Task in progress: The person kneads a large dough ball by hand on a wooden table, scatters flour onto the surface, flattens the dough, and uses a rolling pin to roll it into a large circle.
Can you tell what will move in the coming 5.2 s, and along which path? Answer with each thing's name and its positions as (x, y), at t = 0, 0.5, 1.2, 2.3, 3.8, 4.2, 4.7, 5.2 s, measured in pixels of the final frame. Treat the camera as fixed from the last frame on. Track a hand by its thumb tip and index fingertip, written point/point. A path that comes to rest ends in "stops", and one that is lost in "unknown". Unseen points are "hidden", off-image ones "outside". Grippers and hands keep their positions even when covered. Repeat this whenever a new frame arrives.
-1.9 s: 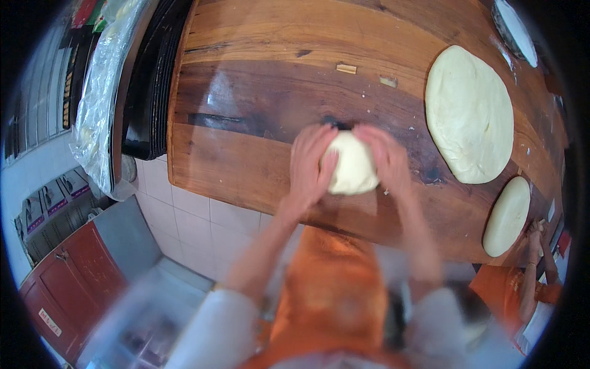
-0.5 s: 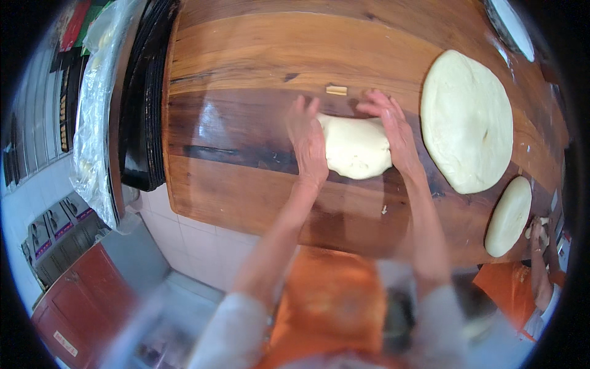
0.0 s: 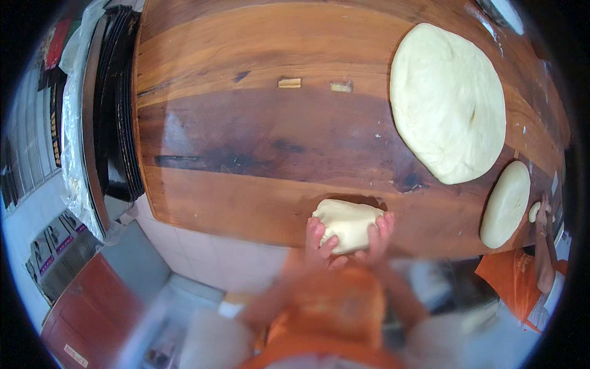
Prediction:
small dough ball: (348, 225) (332, 93) (327, 191) (337, 176) (330, 83) (336, 149) (337, 177) (323, 147)
left hand: (347, 256)/(336, 231) (330, 53)/(313, 41) (323, 213)/(315, 182) (336, 204)/(310, 168) (342, 83)/(305, 51) (338, 168)/(316, 138) (329, 188)/(331, 160) (316, 123)/(305, 101)
right hand: (361, 247)/(368, 219) (360, 65)/(350, 54) (341, 209)/(339, 186) (368, 187)/(375, 160) (363, 69)/(351, 57) (347, 161)/(343, 141) (361, 184)/(357, 158) (326, 124)/(331, 105)

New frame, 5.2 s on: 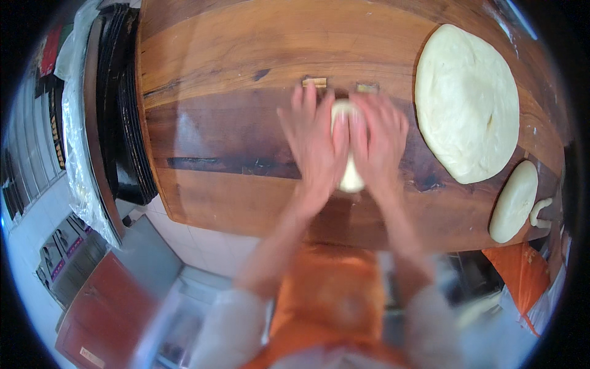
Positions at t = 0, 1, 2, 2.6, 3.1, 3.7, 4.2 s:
small dough ball: (348, 146) (348, 149) (372, 160) (311, 187) (288, 172) (324, 178) (337, 239)
left hand: (342, 121)/(329, 96) (352, 153)/(328, 122) (362, 129)/(364, 110) (306, 207)/(278, 169) (257, 160)/(258, 138) (309, 151)/(300, 132) (313, 242)/(306, 220)
right hand: (353, 123)/(357, 102) (366, 146)/(372, 121) (395, 135)/(386, 120) (316, 192)/(316, 161) (274, 130)/(275, 131) (326, 143)/(328, 130) (366, 228)/(368, 210)

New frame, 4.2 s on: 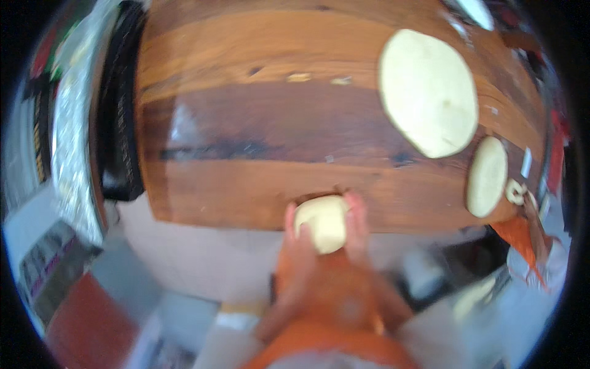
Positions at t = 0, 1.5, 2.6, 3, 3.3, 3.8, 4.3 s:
small dough ball: (322, 222) (414, 94) stops
large flat dough round: (429, 92) (425, 90) (409, 99) (425, 87) (422, 86) (426, 82) (427, 82)
left hand: (300, 225)/(291, 206) (406, 75)/(387, 55) (409, 131)/(396, 129) (451, 132)/(450, 107) (439, 114)/(447, 103) (444, 116)/(454, 96) (454, 115)/(459, 100)
right hand: (347, 211)/(347, 196) (470, 80)/(475, 60) (435, 149)/(428, 146) (457, 119)/(448, 118) (459, 142)/(454, 136) (463, 126)/(461, 106) (472, 122)/(470, 100)

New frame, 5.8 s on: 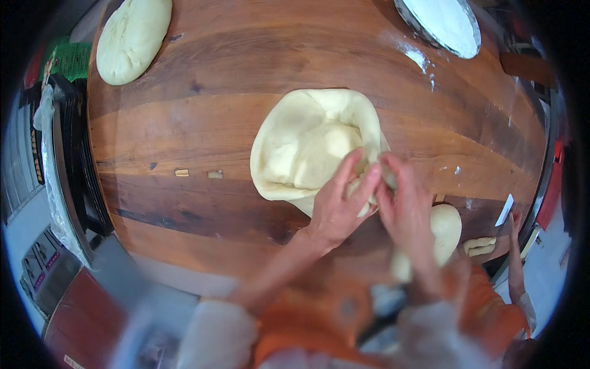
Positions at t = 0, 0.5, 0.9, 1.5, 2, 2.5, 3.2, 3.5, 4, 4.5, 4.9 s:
large flat dough round: (319, 150) (321, 152) (312, 166) (314, 167) (319, 191) (325, 187) (334, 183) (334, 181) (339, 177) (347, 164) (338, 195)
left hand: (373, 194)/(378, 162) (373, 197)/(386, 172) (354, 213)/(351, 194) (361, 217)/(376, 192) (340, 225)/(343, 208) (274, 199)/(270, 170) (295, 233)/(289, 204) (312, 222)/(298, 196) (300, 221)/(318, 194) (356, 155)/(383, 121) (327, 220)/(342, 208)
right hand: (378, 182)/(382, 161) (378, 101)/(385, 90) (372, 206)/(370, 182) (323, 127)/(342, 109) (352, 241)/(356, 205) (345, 209)/(336, 200) (347, 209)/(330, 187) (342, 194)/(334, 174) (341, 231)/(376, 185) (353, 168)/(394, 116) (339, 226)/(346, 209)

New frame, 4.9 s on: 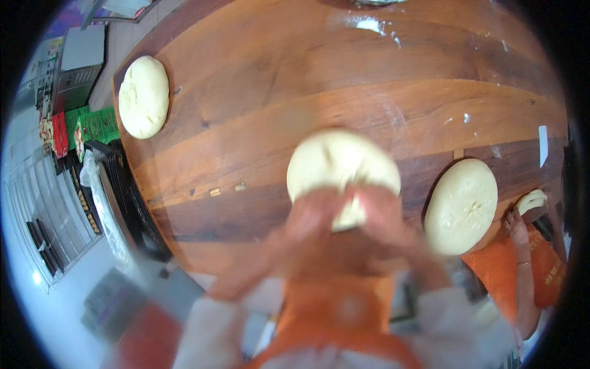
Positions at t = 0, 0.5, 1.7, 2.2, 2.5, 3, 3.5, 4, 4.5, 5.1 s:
large flat dough round: (343, 177) (367, 275) (379, 221) (378, 225) (379, 224) (377, 224) (378, 228) (379, 223) stops
left hand: (340, 203)/(350, 189) (363, 348)/(390, 342) (372, 243)/(379, 222) (391, 243)/(363, 219) (377, 265)/(391, 258) (383, 246)/(380, 244) (370, 264)/(355, 223) (406, 252)/(422, 234) (403, 240)/(423, 227) (385, 248)/(401, 229)
right hand: (350, 206)/(351, 188) (378, 321)/(386, 314) (380, 240)/(384, 228) (395, 253)/(390, 212) (465, 244)/(450, 209) (428, 243)/(423, 230) (349, 240)/(357, 210) (400, 205)/(369, 194) (386, 198)/(361, 191) (371, 211)/(359, 193)

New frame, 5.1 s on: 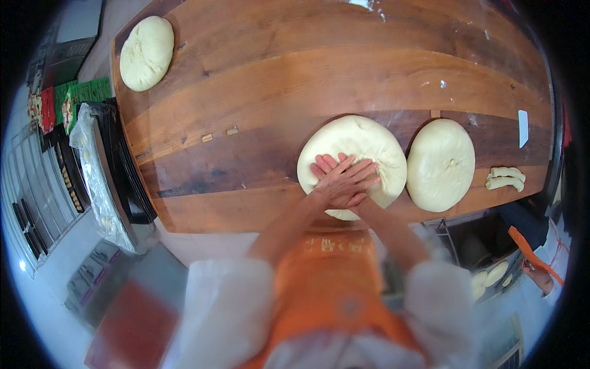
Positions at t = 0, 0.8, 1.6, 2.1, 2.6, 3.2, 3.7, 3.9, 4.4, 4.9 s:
large flat dough round: (352, 167) (352, 167) (352, 167) (352, 167) (352, 167) (374, 182) (361, 170) (360, 170) (292, 207) (162, 199)
left hand: (365, 195)/(379, 175) (397, 182)/(411, 158) (361, 200)/(374, 177) (377, 154)/(380, 125) (321, 135)/(324, 120) (347, 150)/(350, 134) (340, 150)/(339, 124) (322, 133)/(349, 132) (225, 217)/(245, 211) (147, 214)/(137, 207)
right hand: (350, 156)/(339, 144) (366, 152)/(360, 132) (346, 172)/(350, 149) (365, 150)/(368, 125) (401, 215)/(411, 201) (383, 203)/(396, 199) (418, 162)/(425, 155) (428, 136)/(433, 130) (287, 206)/(287, 193) (235, 207)/(232, 200)

